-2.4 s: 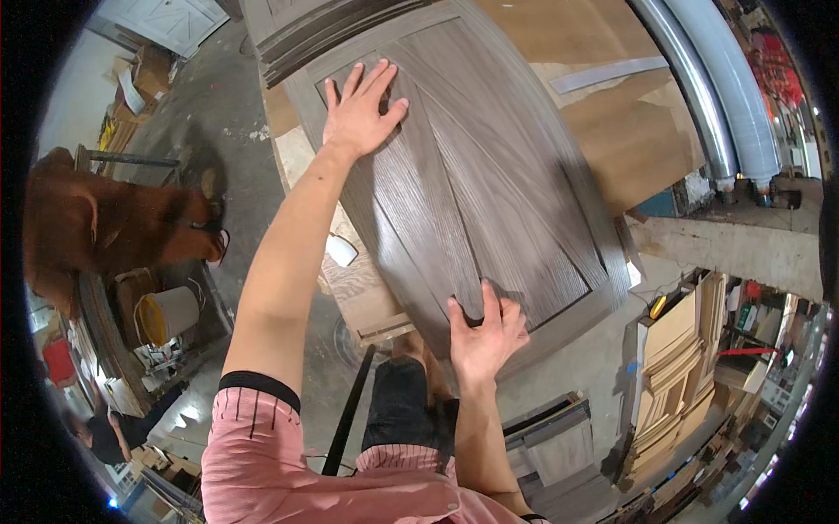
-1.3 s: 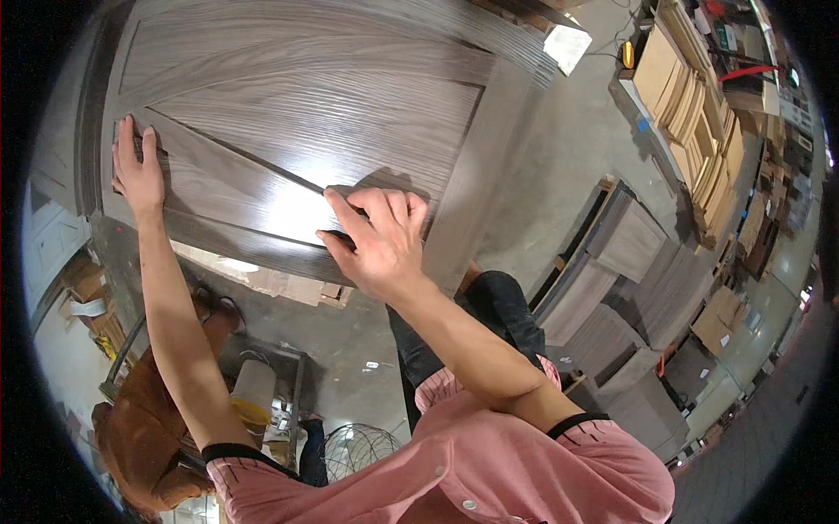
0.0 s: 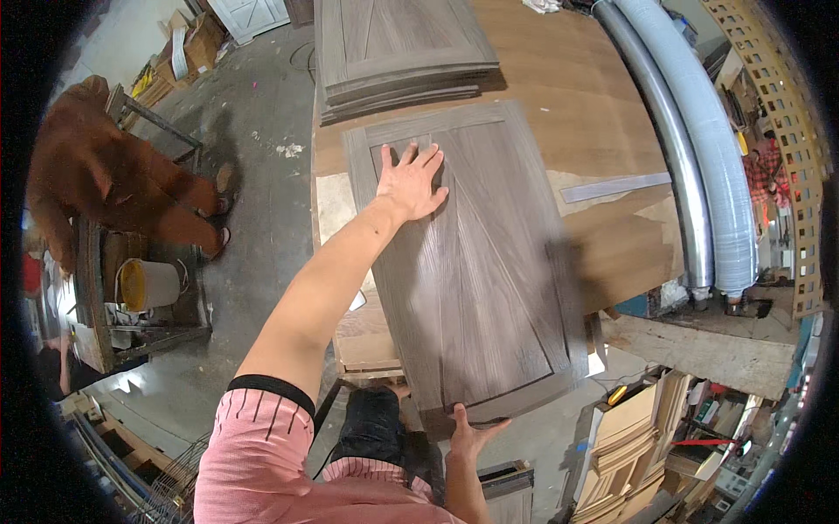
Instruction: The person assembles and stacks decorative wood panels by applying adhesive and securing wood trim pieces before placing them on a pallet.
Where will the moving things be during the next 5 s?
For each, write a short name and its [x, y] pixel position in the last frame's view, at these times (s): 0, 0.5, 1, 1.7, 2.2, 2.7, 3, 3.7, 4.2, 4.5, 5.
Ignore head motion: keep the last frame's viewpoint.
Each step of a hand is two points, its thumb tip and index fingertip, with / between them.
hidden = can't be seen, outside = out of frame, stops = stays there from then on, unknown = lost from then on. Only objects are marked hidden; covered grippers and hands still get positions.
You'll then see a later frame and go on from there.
gray wood-grain door panel with V-shaped trim: [469, 255] [473, 254] [474, 249] [472, 250] [472, 249] [470, 250] [468, 255] [476, 281] [470, 278] [471, 278] [468, 251]
left hand: [444, 190]/[438, 151] [446, 192]/[441, 155] [444, 194]/[439, 155] [441, 205]/[451, 177] [445, 198]/[427, 140] [444, 197]/[429, 140] unknown

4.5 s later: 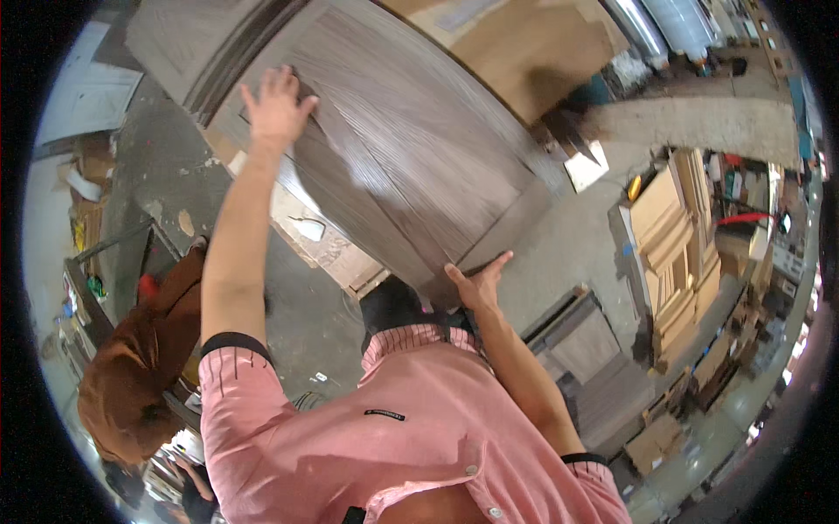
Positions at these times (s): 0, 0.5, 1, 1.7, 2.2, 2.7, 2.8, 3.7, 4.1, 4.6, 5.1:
gray wood-grain door panel with V-shaped trim: [393, 151] [378, 130] [395, 136] [413, 140] [406, 140] [397, 129] [399, 127] [408, 143] [408, 146] [402, 132] [397, 133]
left hand: [313, 100]/[290, 76] [398, 151]/[364, 115] [312, 52]/[288, 34] [458, 226]/[448, 194] [427, 199]/[412, 164] [319, 58]/[296, 40] unknown
right hand: [448, 266]/[512, 253] [481, 240]/[518, 237] [472, 242]/[504, 237] [469, 235]/[496, 227] [466, 236]/[498, 228] [474, 242]/[503, 235] [476, 243]/[505, 236] [468, 238]/[499, 231] [465, 234]/[494, 227] [472, 240]/[500, 232] [476, 243]/[505, 236]

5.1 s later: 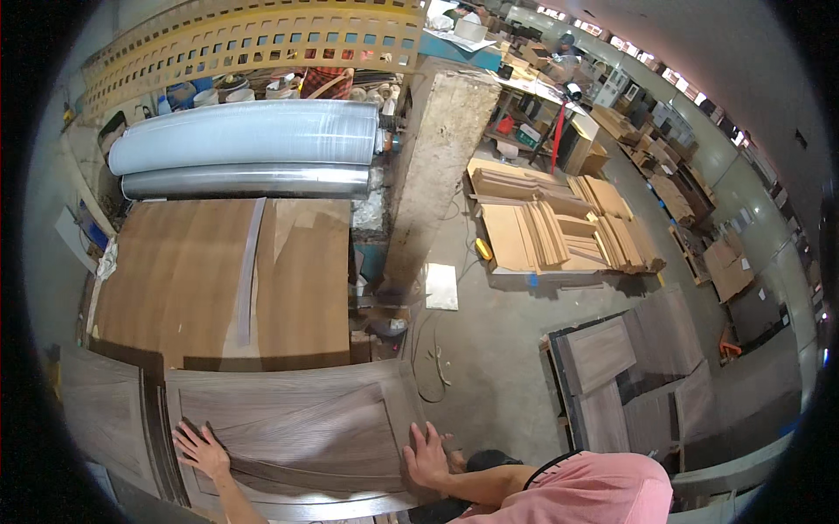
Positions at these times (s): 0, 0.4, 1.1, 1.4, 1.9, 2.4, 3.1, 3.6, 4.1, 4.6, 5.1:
gray wood-grain door panel with V-shaped trim: [286, 439] [294, 440] [309, 453] [300, 439] [308, 457] [304, 456] [293, 457] [279, 450] [294, 422] [291, 449] [305, 460]
left hand: [203, 430]/[181, 426] [282, 452]/[251, 444] [378, 461]/[345, 456] [383, 444]/[351, 437] [401, 478]/[343, 478] [405, 478]/[341, 474] [394, 479]/[342, 473] [275, 459]/[231, 452] unknown
right hand: [403, 449]/[415, 424] [401, 451]/[411, 426] [400, 456]/[408, 431] [407, 437]/[416, 414] [406, 458]/[415, 413] [401, 467]/[414, 409] [399, 465]/[413, 405] [412, 463]/[422, 403] [418, 457]/[428, 400] [383, 377]/[379, 346] [357, 366]/[363, 352]

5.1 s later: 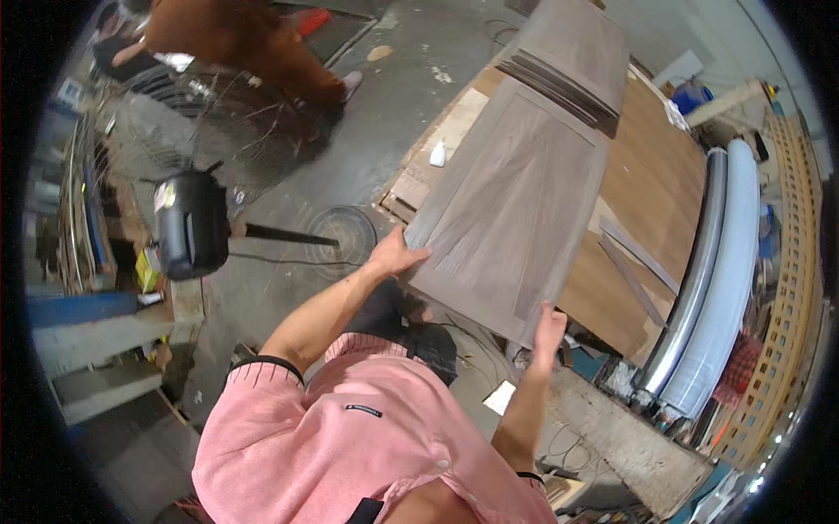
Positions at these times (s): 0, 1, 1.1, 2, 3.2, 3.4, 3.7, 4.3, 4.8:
gray wood-grain door panel with V-shaped trim: [511, 210] [174, 366] [149, 379] [216, 464] [208, 471] stops
left hand: [429, 252]/[406, 232] [306, 443]/[280, 421] [294, 446]/[273, 426] [251, 479]/[265, 474] [286, 446]/[294, 442] [292, 416]/[304, 415] [282, 433]/[289, 433] [277, 415]/[282, 415] [257, 385]/[257, 386]
right hand: [543, 303]/[546, 314] [444, 358]/[435, 336] [363, 364]/[348, 348] [188, 417]/[192, 409] [266, 364]/[268, 359] [263, 344]/[267, 339] [238, 356]/[245, 353] [343, 340]/[351, 343] [388, 417]/[392, 416]

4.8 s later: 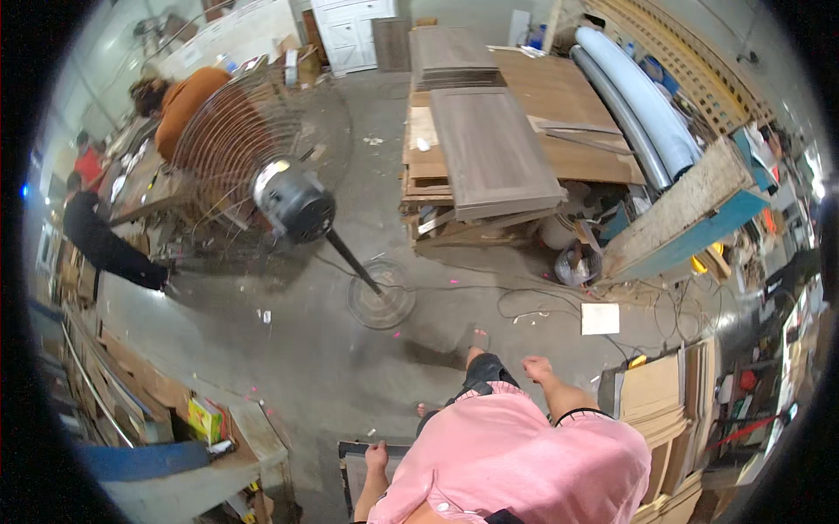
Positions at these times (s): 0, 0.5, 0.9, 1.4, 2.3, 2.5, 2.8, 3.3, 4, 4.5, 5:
left hand: [382, 440]/[381, 445] [431, 310]/[424, 310] [445, 228]/[434, 222] [444, 284]/[437, 289] [478, 440]/[484, 437] [466, 462]/[469, 458] [525, 406]/[528, 398] [493, 374]/[486, 371] [480, 421]/[481, 411] [459, 450]/[461, 440] [449, 486]/[451, 478]
right hand: [522, 363]/[524, 364] [533, 302]/[531, 303] [540, 308]/[534, 319] [537, 272]/[541, 269] [416, 356]/[418, 354] [386, 410]/[388, 406] [365, 507]/[368, 500] outside outside outside [321, 483]/[315, 473]

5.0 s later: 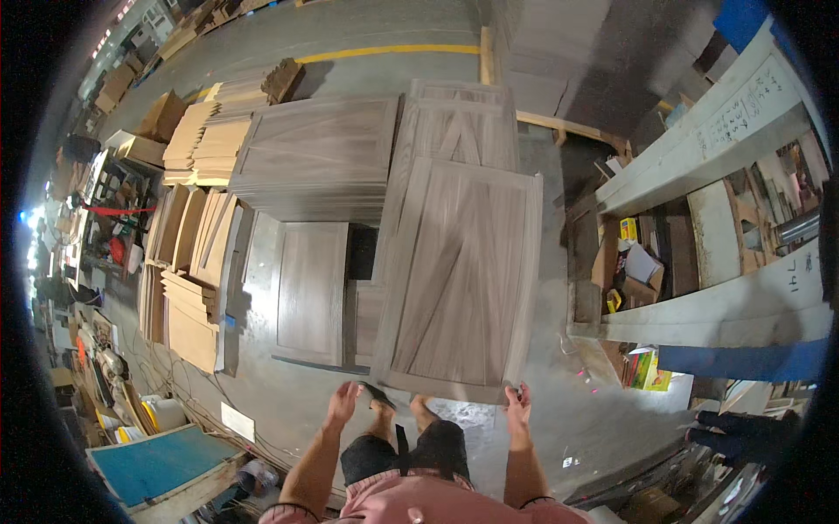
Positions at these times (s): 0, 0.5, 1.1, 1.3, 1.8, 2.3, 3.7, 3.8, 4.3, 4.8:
gray wood-grain door panel with V-shaped trim: [459, 275] [459, 283] [344, 371] [249, 373] outside outside outside stops
left hand: [355, 385]/[356, 384] [381, 348]/[381, 357] [310, 459]/[324, 462] [284, 489]/[299, 486] outside outside outside outside outside outside
right hand: [509, 387]/[519, 382] [528, 339]/[529, 344] [463, 402]/[469, 405] [386, 394]/[397, 364] [214, 501]/[213, 488] outside outside outside outside outside

